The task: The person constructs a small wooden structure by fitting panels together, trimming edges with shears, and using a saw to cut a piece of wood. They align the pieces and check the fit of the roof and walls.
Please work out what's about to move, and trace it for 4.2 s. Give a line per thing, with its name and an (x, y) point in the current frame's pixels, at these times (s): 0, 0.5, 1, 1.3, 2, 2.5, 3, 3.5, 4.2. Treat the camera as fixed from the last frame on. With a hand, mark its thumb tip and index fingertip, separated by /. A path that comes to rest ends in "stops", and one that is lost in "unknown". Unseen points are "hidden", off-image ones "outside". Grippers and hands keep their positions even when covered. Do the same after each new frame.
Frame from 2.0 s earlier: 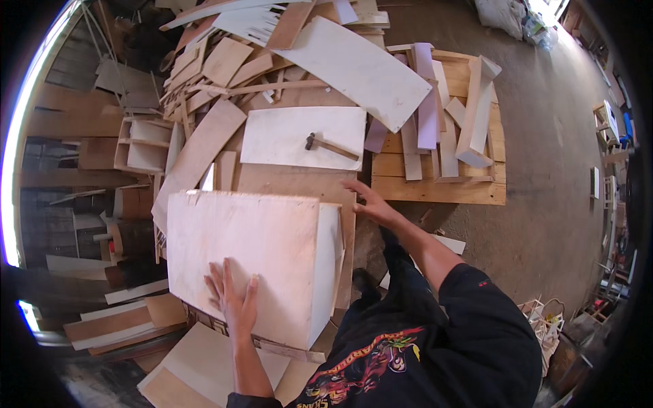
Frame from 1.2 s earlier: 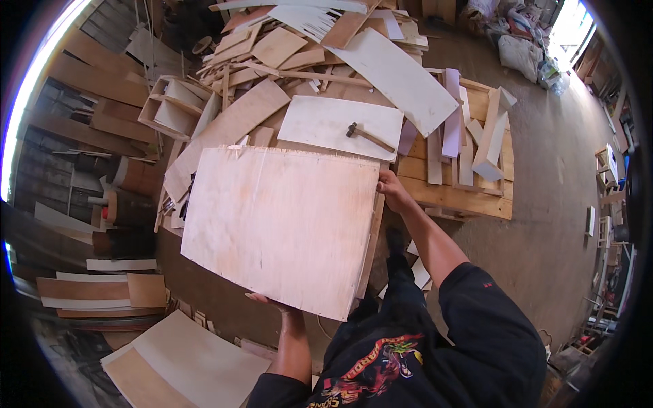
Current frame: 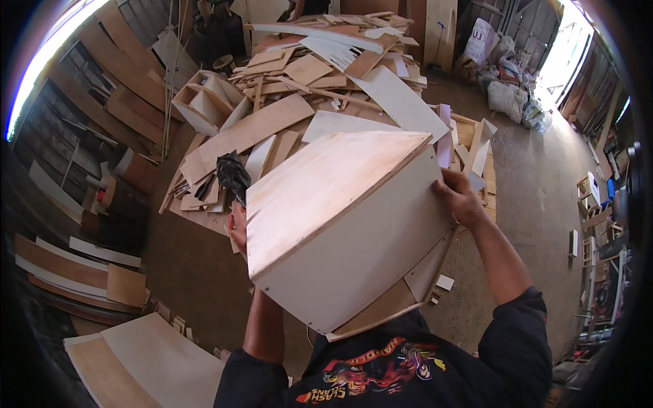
small plywood house: (347, 233) (352, 221) (343, 198) (333, 184) (311, 194) (317, 192) (309, 190) (325, 229) (352, 217)
left hand: (230, 229)/(241, 203) (243, 189)/(261, 180) (242, 168)/(259, 159) (235, 180)/(252, 175) (231, 218)/(246, 214) (243, 225)/(259, 222) (256, 187)/(272, 188) (278, 185)/(294, 188) (310, 175)/(325, 182)
right hand: (432, 181)/(422, 172) (441, 149)/(448, 176) (414, 132)/(420, 155) (406, 135)/(391, 142) (369, 144)/(355, 132) (384, 164)/(371, 152) (378, 167)/(372, 158) (370, 193)/(358, 192) (393, 192)/(382, 195)

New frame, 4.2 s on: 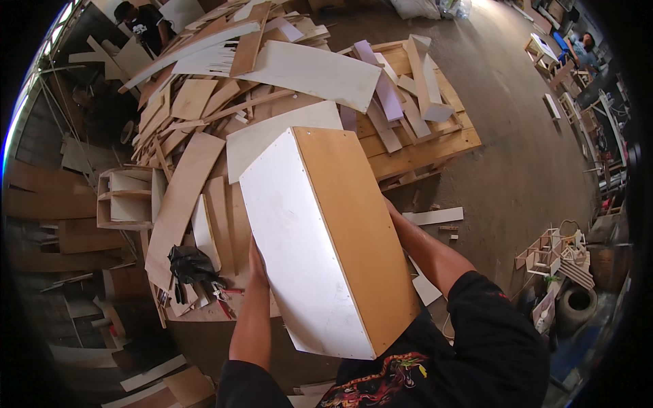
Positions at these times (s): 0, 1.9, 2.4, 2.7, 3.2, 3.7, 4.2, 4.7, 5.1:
small plywood house: (329, 243) (333, 264) (339, 267) (340, 266) (339, 264) (337, 261) (342, 275) (341, 283) (341, 281)
left hand: (257, 229)/(277, 220) (310, 303)/(286, 289) (304, 291)/(297, 287) (314, 284)/(294, 276) (308, 280)/(294, 272) (310, 283)/(295, 275) (311, 284)/(297, 278) (313, 285)/(296, 276) (296, 288)/(291, 281)
right hand: (357, 189)/(345, 193) (390, 282)/(400, 262) (394, 266)/(398, 254) (389, 261)/(399, 248) (386, 262)/(401, 241) (387, 257)/(397, 235) (368, 270)/(373, 265) (356, 287)/(353, 286) (306, 308)/(301, 308)

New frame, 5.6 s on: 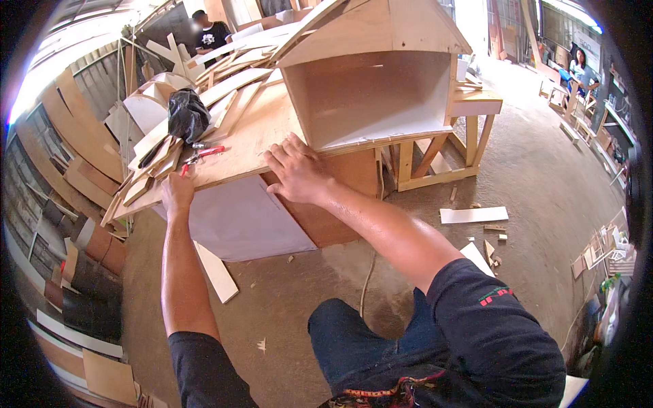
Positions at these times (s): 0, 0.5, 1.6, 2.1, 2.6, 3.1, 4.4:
red-handled shears: (197, 156) (211, 171) (429, 192) (432, 193) (439, 195) (435, 207) (455, 170)
left hand: (188, 171)/(180, 180) (192, 208)/(202, 206) (364, 144)/(363, 136) (383, 145)/(381, 124) (388, 138)/(390, 133) (390, 134)/(389, 132) (422, 148)/(416, 131)
right hand: (268, 190)/(267, 151) (283, 198)/(293, 171) (441, 189)/(408, 185) (442, 195)/(411, 188) (452, 193)/(426, 196) (447, 206)/(424, 207) (446, 197)/(471, 168)

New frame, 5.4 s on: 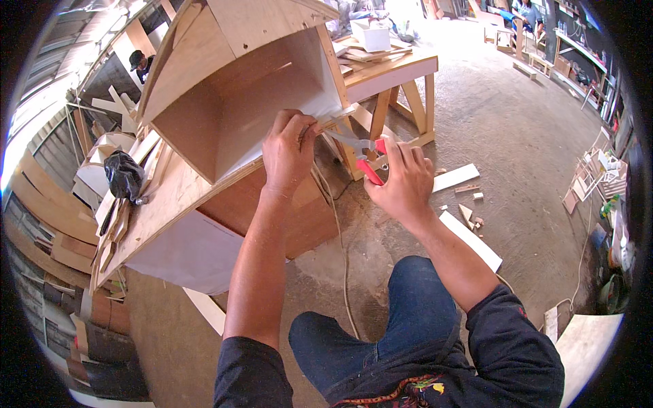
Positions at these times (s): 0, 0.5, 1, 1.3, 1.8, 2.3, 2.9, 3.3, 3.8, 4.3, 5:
small plywood house: (245, 80) (243, 79) (245, 81) (243, 81) (241, 82) (242, 81) (243, 76) (244, 79) (242, 79) (239, 82) (224, 90)
red-handled shears: (365, 150) (358, 145) (361, 151) (347, 156) (331, 157) (325, 150) (322, 156) (303, 156) (297, 161) (359, 146) (368, 140)
left hand: (316, 127)/(311, 123) (317, 126)/(311, 125) (322, 161)/(309, 158) (275, 156)/(266, 144) (284, 146)/(278, 144) (283, 150)/(278, 145) (288, 177)/(278, 175) (263, 178)/(236, 161) (256, 178)/(232, 165) (238, 186)/(218, 180) (201, 163)/(196, 174)
right hand: (373, 176)/(386, 137) (365, 170)/(377, 136) (371, 174)/(382, 136) (359, 179)/(367, 139) (348, 178)/(348, 137) (344, 171)/(340, 131) (341, 167)/(336, 136) (324, 165)/(314, 131) (319, 161)/(304, 139) (350, 164)/(371, 137) (359, 157)/(368, 143)

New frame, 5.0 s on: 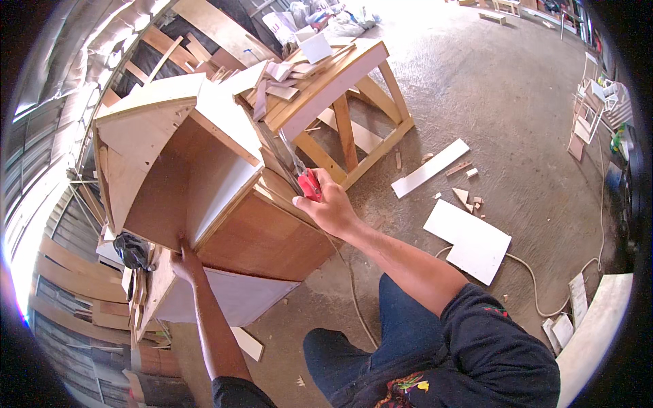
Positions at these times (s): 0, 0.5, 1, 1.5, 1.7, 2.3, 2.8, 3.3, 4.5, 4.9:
small plywood house: (179, 163) (181, 164) (190, 165) (194, 149) (202, 160) (213, 216) (219, 216) (223, 208) (135, 143) (139, 123)
red-handled shears: (304, 175) (302, 164) (290, 152) (291, 155) (294, 156) (268, 160) (277, 162) (273, 151) (192, 85) (181, 61)
left hand: (181, 232)/(183, 239) (180, 233)/(187, 244) (195, 244)/(197, 248) (193, 261)/(195, 257) (200, 273)/(200, 269) (189, 313)/(188, 311) (195, 318)/(197, 317) (201, 309)/(205, 308) (100, 209)/(107, 213) (103, 167)/(110, 186)
right hand: (296, 197)/(307, 177) (289, 184)/(298, 174) (278, 159)/(284, 164) (274, 165)/(286, 173) (274, 168)/(290, 177) (251, 167)/(270, 169) (257, 166)/(280, 171) (259, 155)/(272, 167) (181, 85)/(189, 100) (171, 62)/(180, 77)

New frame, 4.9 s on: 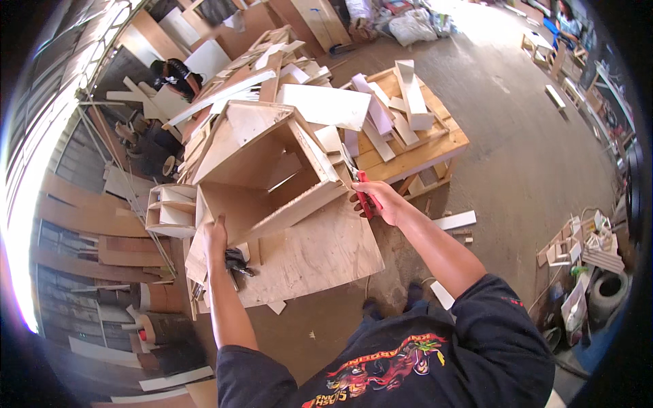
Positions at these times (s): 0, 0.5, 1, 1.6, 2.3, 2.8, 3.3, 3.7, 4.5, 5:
small plywood house: (267, 173) (255, 169) (251, 164) (259, 159) (255, 160) (256, 162) (264, 162) (266, 167) (258, 176) (301, 142)
red-handled shears: (360, 182) (343, 176) (328, 159) (347, 156) (334, 137) (335, 141) (354, 164) (357, 187) (346, 234) (311, 275)
left hand: (222, 212)/(224, 222) (211, 204)/(209, 215) (244, 220)/(226, 209) (288, 182)/(284, 182) (310, 181)/(304, 184) (300, 168)/(300, 178) (327, 176)/(305, 174) (323, 182)/(303, 184) (298, 228)/(263, 224) (300, 291)/(297, 290)
right hand: (354, 184)/(354, 192) (336, 187)/(343, 186) (326, 179)/(335, 143) (338, 178)/(351, 142) (334, 157)/(332, 126) (338, 160)/(333, 131) (358, 179)/(358, 160) (359, 200)/(364, 184) (356, 244)/(351, 224) (317, 286)/(314, 264)

